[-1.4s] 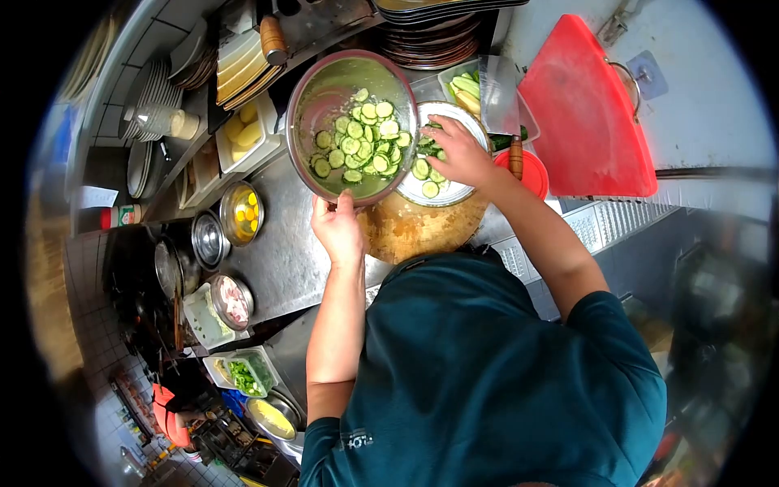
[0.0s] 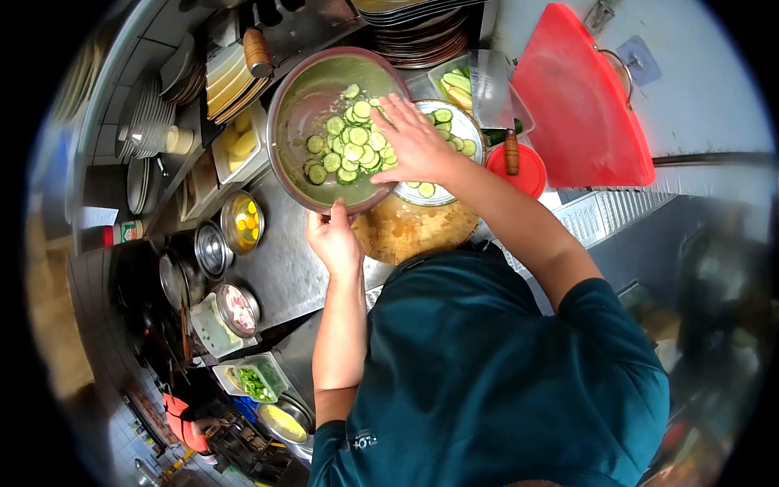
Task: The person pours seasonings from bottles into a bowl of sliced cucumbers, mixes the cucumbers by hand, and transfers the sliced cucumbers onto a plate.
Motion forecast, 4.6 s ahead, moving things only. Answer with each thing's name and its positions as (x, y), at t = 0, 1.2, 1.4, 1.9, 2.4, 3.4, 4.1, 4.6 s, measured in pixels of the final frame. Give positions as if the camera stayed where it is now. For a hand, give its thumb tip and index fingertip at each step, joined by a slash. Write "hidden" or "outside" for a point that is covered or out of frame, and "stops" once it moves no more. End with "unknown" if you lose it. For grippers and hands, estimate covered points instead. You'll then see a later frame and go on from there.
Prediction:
large stainless steel mixing bowl: (338, 130) (337, 128) (337, 128) (368, 118) (363, 117) (372, 120) (360, 120) (356, 121)
pile of sliced cucumbers: (359, 142) (350, 145) (350, 145) (375, 140) (382, 134) (397, 148) (412, 157) (411, 158)
left hand: (338, 199)/(332, 189) (337, 196)/(326, 184) (337, 196)/(328, 185) (352, 194)/(347, 184) (347, 196)/(339, 183) (355, 191)/(349, 179) (349, 193)/(342, 178) (348, 192)/(342, 178)
right hand: (376, 174)/(376, 111) (416, 137)/(422, 113) (424, 139)/(428, 117) (350, 128)/(363, 89) (340, 171)/(335, 155) (407, 155)/(406, 139) (430, 174)/(432, 116) (417, 153)/(428, 106)

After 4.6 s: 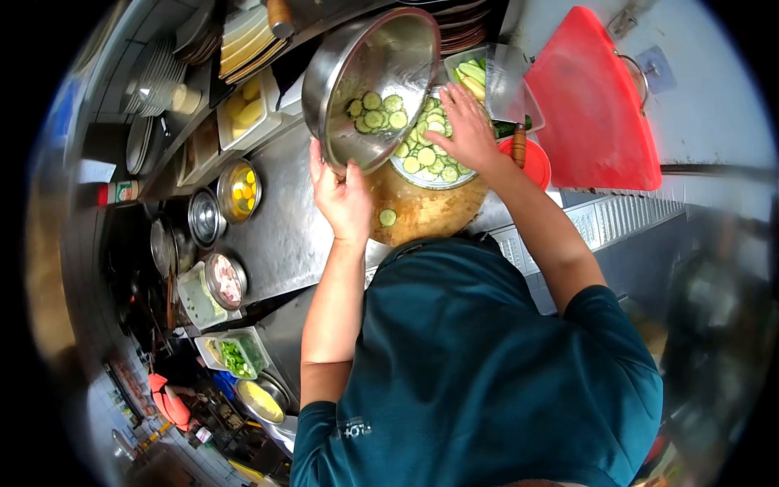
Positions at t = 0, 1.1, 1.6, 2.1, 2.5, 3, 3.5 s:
large stainless steel mixing bowl: (370, 93) (368, 91) (365, 87) (390, 81) (391, 80) (393, 84) (386, 84)
pile of sliced cucumbers: (420, 136) (431, 131) (431, 131) (427, 135) (439, 143) stops
left hand: (353, 163)/(349, 148) (347, 164)/(338, 144) (346, 160)/(339, 149) (362, 160)/(356, 143) (364, 152)/(356, 131) (362, 151)/(352, 129) (355, 154)/(344, 133)
right hand: (426, 134)/(442, 89) (409, 175)/(410, 167) (440, 116)/(441, 109) (382, 126)/(379, 107) (403, 126)/(401, 115) (416, 133)/(413, 124) (429, 126)/(424, 115)

